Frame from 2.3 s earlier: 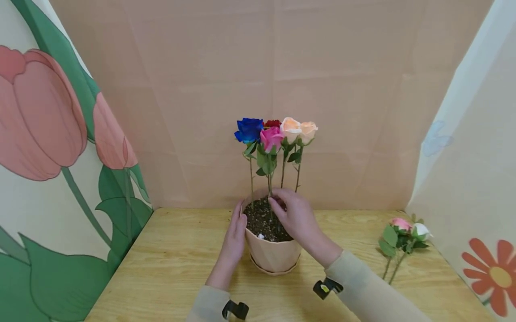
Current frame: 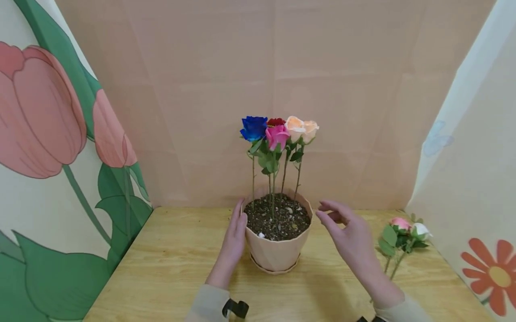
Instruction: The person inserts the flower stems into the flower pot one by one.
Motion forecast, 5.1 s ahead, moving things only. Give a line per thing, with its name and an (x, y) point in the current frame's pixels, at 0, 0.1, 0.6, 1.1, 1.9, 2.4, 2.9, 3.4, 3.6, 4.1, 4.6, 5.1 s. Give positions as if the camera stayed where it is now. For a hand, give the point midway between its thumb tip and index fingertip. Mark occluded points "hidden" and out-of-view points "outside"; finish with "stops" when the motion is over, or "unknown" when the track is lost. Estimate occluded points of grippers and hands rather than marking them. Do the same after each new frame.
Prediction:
light pink rose: (393, 248) (393, 248) (393, 248) (393, 248) (393, 248) (386, 248) (386, 248) (375, 246) (371, 246) (363, 240) (354, 230) (350, 224)
white rose: (406, 253) (406, 253) (406, 253) (406, 253) (406, 253) (406, 253) (406, 253) (406, 253) (406, 253) (380, 239) (364, 243) (363, 249)
right hand: (329, 208) (336, 211) (367, 222) (384, 232) (401, 246) (401, 250) (394, 254) (386, 252) (384, 253) (382, 253) (375, 244) (370, 238)

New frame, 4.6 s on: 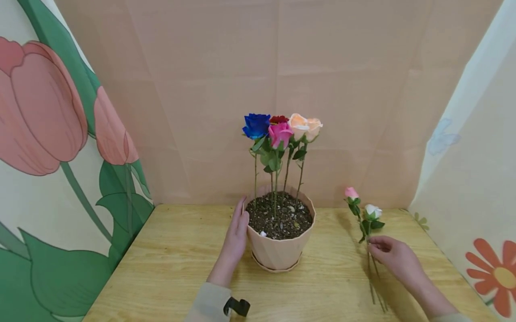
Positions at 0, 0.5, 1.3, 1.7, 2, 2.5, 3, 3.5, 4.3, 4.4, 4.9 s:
light pink rose: (364, 233) (360, 225) (354, 208) (353, 187) (348, 170) (330, 145) (306, 149) (297, 158) (299, 161) stops
right hand: (378, 244) (373, 238) (362, 225) (358, 208) (350, 193) (329, 175) (310, 175) (302, 183) (303, 189) stops

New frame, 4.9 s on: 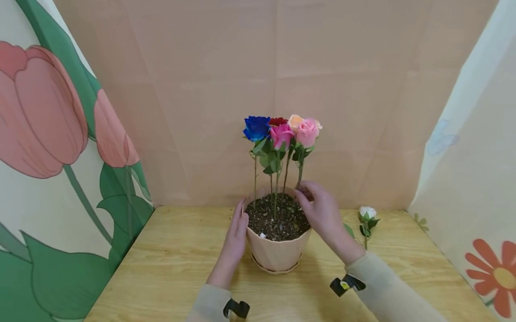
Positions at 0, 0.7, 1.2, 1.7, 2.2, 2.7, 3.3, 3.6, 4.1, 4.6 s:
light pink rose: (301, 164) (303, 164) (299, 165) (292, 165) stops
right hand: (305, 192) (303, 194) (300, 198) (295, 200) (295, 202) (298, 200) (321, 203) (338, 204) (360, 211) (377, 224)

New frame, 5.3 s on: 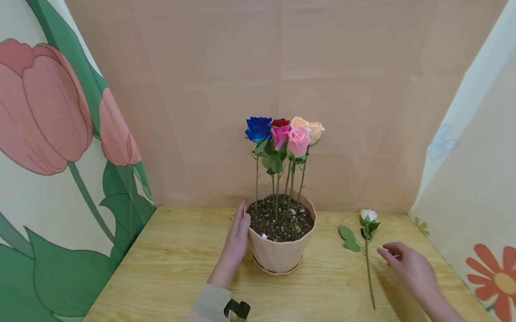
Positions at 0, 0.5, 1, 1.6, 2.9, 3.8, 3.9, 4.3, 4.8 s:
white rose: (367, 251) (367, 251) (367, 251) (366, 250) (370, 246) (369, 191) (372, 185) (364, 156) (330, 156)
right hand: (391, 246) (392, 257) (386, 256) (381, 257) (384, 258) (368, 220) (368, 215) (354, 188) (328, 182)

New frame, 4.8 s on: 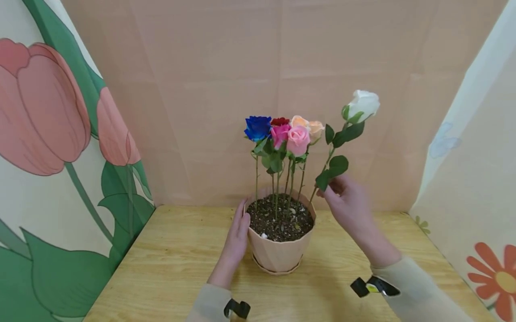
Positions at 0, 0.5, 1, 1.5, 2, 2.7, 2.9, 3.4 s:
white rose: (331, 156) (311, 166) (310, 167) (309, 170) (310, 174) stops
right hand: (329, 182) (314, 191) (312, 195) (312, 198) (311, 201) (311, 204) stops

